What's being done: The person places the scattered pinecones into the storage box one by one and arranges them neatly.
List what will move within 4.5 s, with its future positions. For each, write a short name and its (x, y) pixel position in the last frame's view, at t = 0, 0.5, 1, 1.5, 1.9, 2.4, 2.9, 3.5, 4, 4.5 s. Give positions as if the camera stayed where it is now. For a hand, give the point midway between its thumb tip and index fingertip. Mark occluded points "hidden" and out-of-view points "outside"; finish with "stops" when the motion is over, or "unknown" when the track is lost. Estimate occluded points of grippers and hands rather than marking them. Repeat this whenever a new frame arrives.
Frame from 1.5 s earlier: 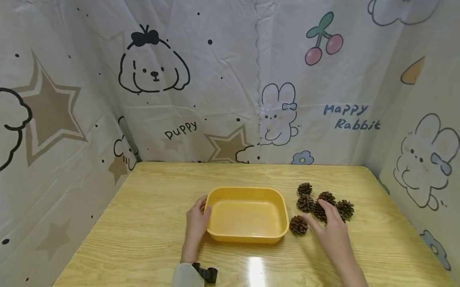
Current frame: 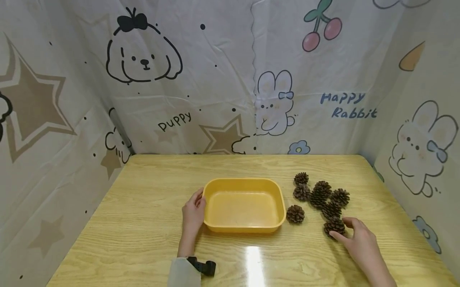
dark brown pinecone: (334, 228) (334, 228) (334, 228) (333, 224) (329, 220) (320, 218) (313, 214) (299, 209) (283, 207) (270, 205)
right hand: (332, 221) (332, 222) (332, 222) (332, 218) (329, 217) (320, 214) (312, 211) (300, 206) (285, 204) (272, 203)

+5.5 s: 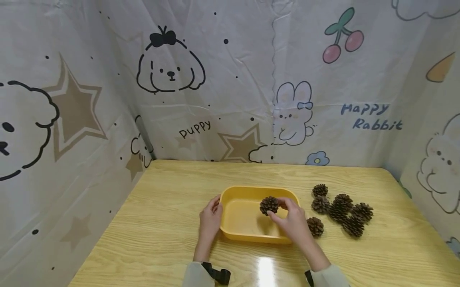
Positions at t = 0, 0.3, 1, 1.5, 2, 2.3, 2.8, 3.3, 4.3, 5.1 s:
dark brown pinecone: (270, 206) (264, 205) (252, 203) (245, 203) (241, 203) (239, 203) (239, 205) (240, 204) (236, 202) (236, 202)
right hand: (271, 204) (265, 202) (252, 200) (245, 201) (242, 201) (240, 201) (239, 203) (240, 202) stops

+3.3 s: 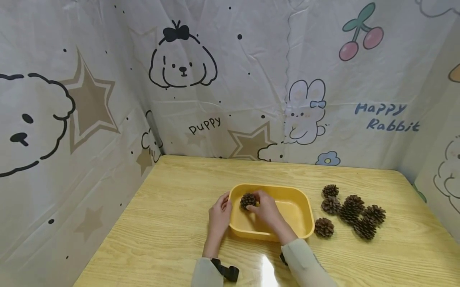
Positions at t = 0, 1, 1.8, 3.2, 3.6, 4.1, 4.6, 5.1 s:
right hand: (249, 200) (249, 199) (251, 198) (277, 197) (289, 198) (309, 203) (323, 210) (323, 216)

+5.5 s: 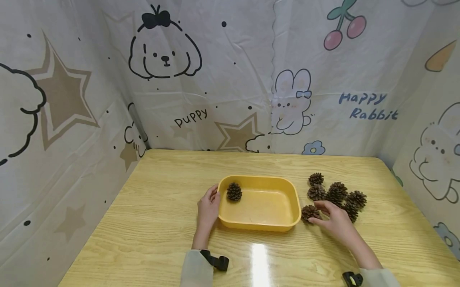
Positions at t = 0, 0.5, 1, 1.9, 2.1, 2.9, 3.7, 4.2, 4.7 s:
round brown pinecone: (310, 214) (311, 214) (312, 211) (315, 203) (314, 200) (299, 194) (284, 192) (275, 190) (268, 190)
right hand: (308, 209) (308, 210) (310, 207) (316, 197) (315, 197) (300, 192) (285, 189) (276, 188) (270, 187)

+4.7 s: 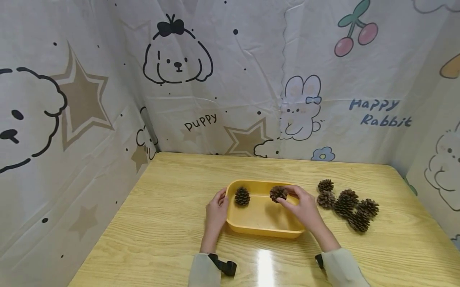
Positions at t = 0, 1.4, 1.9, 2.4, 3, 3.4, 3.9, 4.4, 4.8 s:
round brown pinecone: (278, 195) (262, 197) (261, 198) stops
right hand: (279, 192) (262, 194) (260, 195) (259, 196) (259, 196) (259, 196) (259, 195) (265, 192) (271, 191)

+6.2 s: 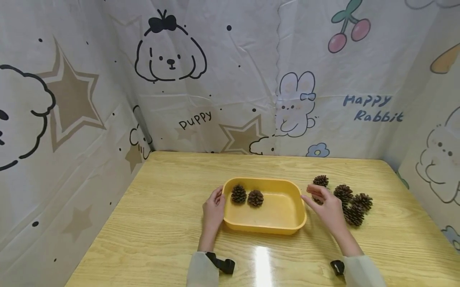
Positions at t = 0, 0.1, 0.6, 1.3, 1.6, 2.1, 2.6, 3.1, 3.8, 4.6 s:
dark brown pinecone: (354, 216) (354, 216) (354, 216) (354, 216) (354, 216) (352, 215) (353, 215) (356, 214) (359, 208) (344, 204)
right hand: (302, 190) (305, 191) (324, 194) (347, 198) (355, 202) (355, 207) (354, 208) (357, 208) (361, 207) (344, 201)

